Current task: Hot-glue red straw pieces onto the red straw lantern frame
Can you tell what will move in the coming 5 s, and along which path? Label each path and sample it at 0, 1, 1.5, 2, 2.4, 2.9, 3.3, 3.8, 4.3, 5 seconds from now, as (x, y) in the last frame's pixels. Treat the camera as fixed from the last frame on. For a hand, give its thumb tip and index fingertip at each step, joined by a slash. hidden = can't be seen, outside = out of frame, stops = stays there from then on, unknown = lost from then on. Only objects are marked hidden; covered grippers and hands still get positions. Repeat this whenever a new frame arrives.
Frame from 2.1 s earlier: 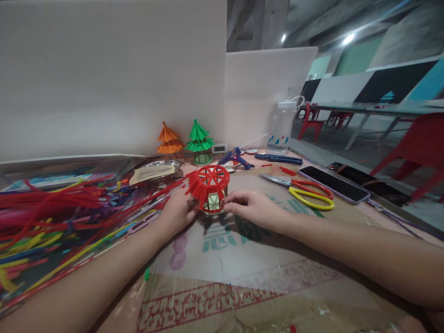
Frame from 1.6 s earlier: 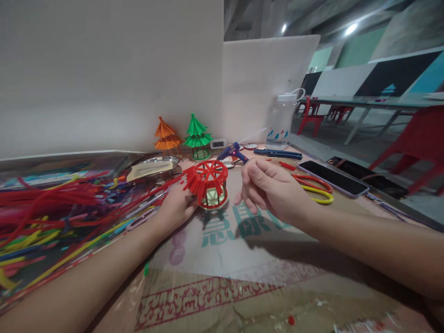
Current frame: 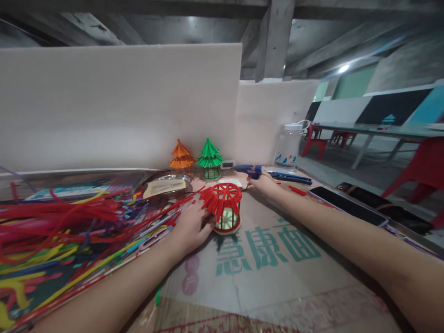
red straw lantern frame: (224, 206) (219, 199) stops
blue hot glue gun: (250, 170) (269, 212) (262, 221) stops
left hand: (213, 219)/(217, 216) (205, 213)/(208, 212) stops
right hand: (246, 178)/(247, 180) (253, 220)/(257, 220) (250, 230)/(250, 218) (252, 229)/(249, 218) (251, 230)/(248, 218) (252, 228)/(249, 217) (252, 228)/(249, 217) (252, 226)/(249, 216) stops

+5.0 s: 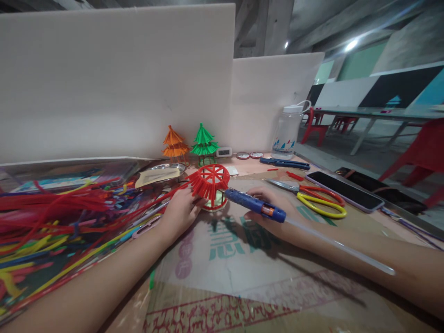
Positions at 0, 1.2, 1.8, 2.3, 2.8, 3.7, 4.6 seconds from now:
blue hot glue gun: (255, 204) (254, 206) (262, 163) (238, 160) stops
left hand: (202, 199)/(204, 200) (200, 200)/(204, 200) (204, 201)/(205, 203) (183, 191)/(185, 196) (183, 197)/(182, 201) (222, 231)/(223, 227) (211, 211)/(201, 217)
right hand: (247, 213)/(243, 198) (246, 215)/(243, 201) (252, 170)/(254, 173) (236, 169)/(241, 166) (254, 167)/(252, 168) (228, 213)/(229, 226) (226, 219)/(227, 230)

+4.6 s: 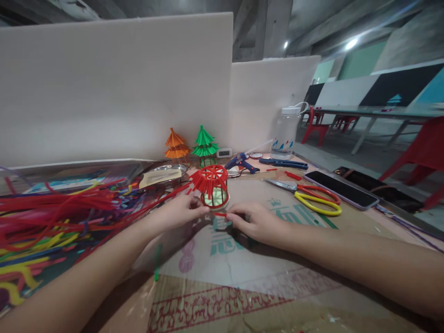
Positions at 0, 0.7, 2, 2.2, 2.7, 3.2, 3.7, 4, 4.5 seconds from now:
short red straw piece: (221, 215) (229, 218) (232, 192) stops
left hand: (211, 210)/(202, 216) (211, 200)/(208, 193) (210, 207)/(211, 206) (209, 207)/(212, 204) (209, 206)/(210, 206) (211, 205)/(213, 200) stops
right hand: (226, 217)/(227, 228) (234, 220)/(237, 225) (228, 206)/(235, 221) (224, 202)/(230, 217) (224, 204)/(228, 211) (225, 201)/(223, 204) (223, 199)/(225, 205) (221, 202)/(223, 205) (225, 198)/(226, 204)

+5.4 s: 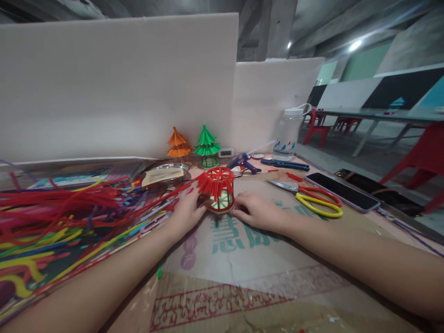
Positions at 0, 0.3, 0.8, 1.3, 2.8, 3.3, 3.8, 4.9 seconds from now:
blue hot glue gun: (241, 161) (241, 161) (241, 161) (241, 161) (241, 160) (271, 166) (263, 195) (262, 202)
right hand: (233, 212)/(236, 213) (233, 212)/(234, 213) (234, 212)/(233, 211) (234, 213)/(234, 212) (240, 166)/(243, 163) (258, 172)/(255, 175) (251, 202)/(256, 201) (252, 208)/(254, 201)

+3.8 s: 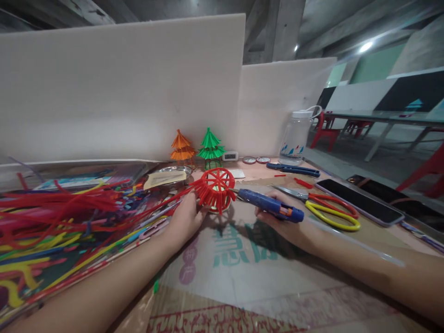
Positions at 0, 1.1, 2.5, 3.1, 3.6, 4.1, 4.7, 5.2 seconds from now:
red straw lantern frame: hidden (217, 190) (217, 190) (216, 189) (217, 189) (218, 190) (229, 195) (229, 195)
blue hot glue gun: (270, 204) (269, 212) (267, 212) (266, 212) (267, 212) (256, 180) (248, 159) (247, 164)
right hand: (257, 211)/(261, 210) (257, 218)/(260, 210) stops

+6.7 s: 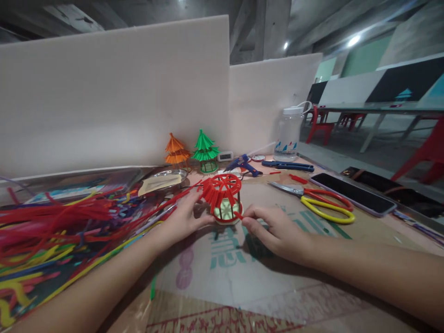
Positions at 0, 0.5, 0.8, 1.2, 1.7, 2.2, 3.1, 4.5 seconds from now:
short red straw piece: (239, 216) (232, 222) (240, 202) (240, 202) (240, 203) hidden hidden hidden
left hand: (215, 217)/(214, 194) (221, 216)/(218, 204) (218, 217)/(216, 209) (217, 216)/(217, 212) (216, 216)/(216, 210) (217, 217)/(215, 212) (217, 218)/(216, 211) (211, 212)/(211, 212)
right hand: (243, 221)/(245, 230) (238, 227)/(241, 234) (246, 207)/(253, 218) (244, 209)/(250, 218) (240, 212)/(249, 217) (241, 220)/(228, 201) (238, 221)/(230, 203) (248, 197)/(255, 205)

